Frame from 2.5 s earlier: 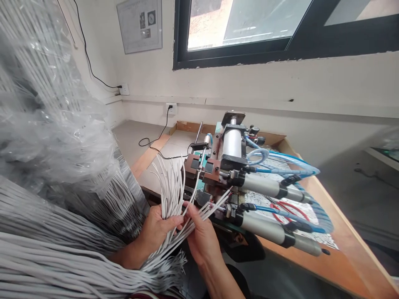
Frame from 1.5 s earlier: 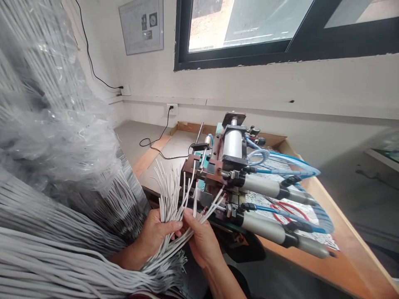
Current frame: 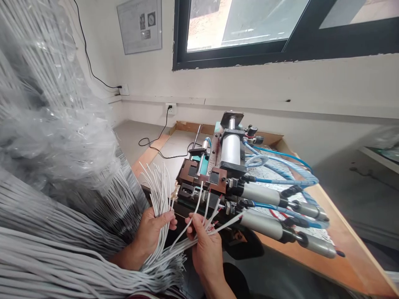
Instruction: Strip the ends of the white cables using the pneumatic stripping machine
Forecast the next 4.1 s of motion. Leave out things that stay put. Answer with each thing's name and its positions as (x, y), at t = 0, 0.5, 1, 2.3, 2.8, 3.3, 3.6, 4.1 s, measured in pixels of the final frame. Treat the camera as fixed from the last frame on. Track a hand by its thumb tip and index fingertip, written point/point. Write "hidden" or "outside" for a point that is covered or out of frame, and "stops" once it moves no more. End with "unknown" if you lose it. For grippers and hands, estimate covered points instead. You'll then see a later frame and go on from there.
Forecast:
bundle of white cables: (161, 204) (160, 202) (162, 201) (176, 201) (166, 208) stops
small bunch of white cables: (208, 228) (206, 218) (187, 234) hidden hidden hidden hidden hidden
small bunch of white cables: hidden hidden hidden (196, 211) (204, 238) (197, 224) (203, 230) (205, 222)
left hand: (175, 213)/(174, 213) (173, 208)/(173, 209) (176, 206)/(175, 202) (188, 214)/(188, 212) (178, 217)/(178, 216) (182, 222)/(180, 220) (178, 217)/(179, 217) (181, 218)/(178, 217)
right hand: (194, 216)/(190, 215) (192, 206)/(189, 209) (177, 236)/(182, 238) (196, 201)/(188, 203) (186, 223)/(182, 225) (185, 214)/(179, 213) (190, 218)/(186, 217) (190, 210)/(188, 214)

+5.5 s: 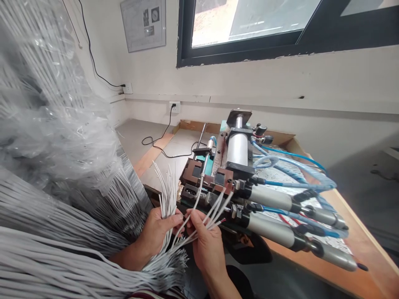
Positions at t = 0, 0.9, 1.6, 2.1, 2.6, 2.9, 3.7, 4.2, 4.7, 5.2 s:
bundle of white cables: (168, 208) (170, 211) (168, 208) (168, 209) (166, 208) (165, 208) (163, 221) (168, 217) (159, 195) (158, 191)
small bunch of white cables: (209, 223) (208, 219) (205, 217) (211, 223) (210, 226) (210, 229) (191, 266) (194, 258) (216, 226) (213, 211)
left hand: (183, 216)/(182, 217) (184, 222)/(184, 223) (184, 221)/(182, 221) (183, 218)/(183, 219) (181, 216)/(180, 218) (180, 214)/(179, 217) (180, 235)/(180, 228) (187, 232)/(184, 225) (177, 201)/(175, 198) (174, 196)/(172, 194)
right hand: (192, 212)/(187, 213) (190, 209)/(187, 214) (189, 209)/(186, 213) (193, 210)/(191, 213) (191, 216)/(189, 215) (194, 220)/(189, 217) (180, 268)/(166, 290) (185, 261)/(172, 267) (197, 218)/(193, 219) (197, 201)/(193, 205)

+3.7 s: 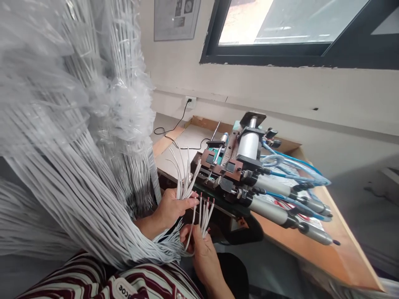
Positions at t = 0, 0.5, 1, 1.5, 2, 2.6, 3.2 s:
bundle of white cables: (183, 189) (187, 187) (180, 169) (179, 167) (191, 174) (202, 196) (197, 200)
small bunch of white cables: (204, 224) (205, 221) (227, 199) (225, 189) (216, 205) (232, 216) (241, 219)
left hand: (199, 199)/(197, 197) (205, 198)/(200, 195) (197, 176)/(193, 174) (193, 173)/(190, 172) (205, 181)/(202, 182) (217, 213)/(212, 210) (211, 212)/(208, 213)
right hand: (196, 224)/(181, 239) (198, 221)/(185, 227) (212, 192)/(206, 193) (212, 179)/(207, 183) (204, 203)/(196, 209) (219, 207)/(217, 220) (223, 210)/(218, 216)

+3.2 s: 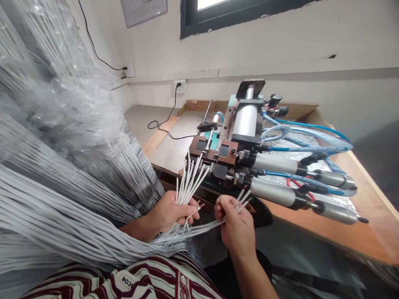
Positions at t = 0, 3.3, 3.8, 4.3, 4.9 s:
bundle of white cables: (185, 194) (182, 192) (181, 194) (177, 193) (182, 204)
red-handled scissors: (294, 183) (294, 183) hidden hidden (211, 217)
left hand: (200, 207)/(198, 207) (199, 209)/(192, 206) (196, 208)/(192, 205) (193, 209)/(188, 208) (199, 224)/(194, 221)

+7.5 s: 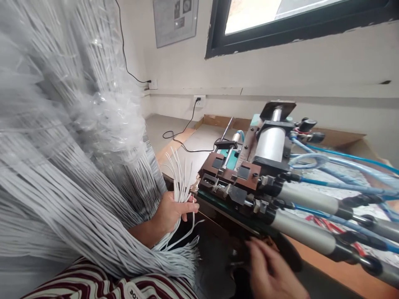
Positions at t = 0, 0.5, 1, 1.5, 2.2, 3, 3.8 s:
bundle of white cables: (181, 194) (183, 182) (183, 172) (185, 176) (176, 194) (171, 195) (179, 187)
single white cable: (193, 223) (199, 210) (219, 188) (219, 186) (194, 226) (193, 238) (217, 205)
left hand: (200, 205)/(194, 202) (199, 188)/(198, 192) (197, 173)/(198, 180) (201, 181)/(200, 184) (190, 196)/(190, 204) (186, 198)/(188, 206) (191, 187)/(196, 192)
right hand: (245, 246)/(241, 235) (200, 219)/(195, 218) (218, 193)/(213, 192) (218, 190)/(213, 191) (191, 244)/(189, 259) (193, 258)/(190, 276) (215, 209)/(208, 212)

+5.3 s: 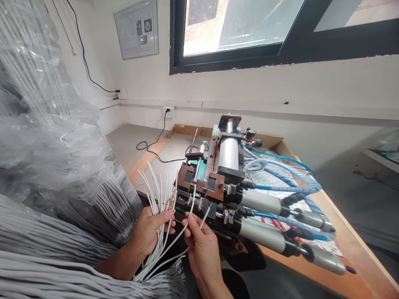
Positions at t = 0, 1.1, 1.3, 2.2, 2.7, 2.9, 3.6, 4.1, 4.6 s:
bundle of white cables: (159, 209) (158, 206) (157, 206) (161, 202) (160, 184) (163, 185) (165, 199) (151, 192) (164, 186)
left hand: (174, 211)/(173, 213) (169, 208)/(173, 213) (169, 209)/(173, 211) (179, 206)/(177, 204) (174, 181)/(175, 187) (176, 182)/(177, 187) (183, 201)/(184, 202) (168, 191)/(169, 195) (177, 184)/(178, 190)
right hand: (189, 216)/(187, 214) (189, 217)/(184, 220) (189, 213)/(184, 217) (171, 232)/(167, 236) (194, 214)/(193, 218) (193, 213)/(193, 218) (183, 234)/(177, 237) (192, 235)/(185, 236) (193, 211)/(187, 215)

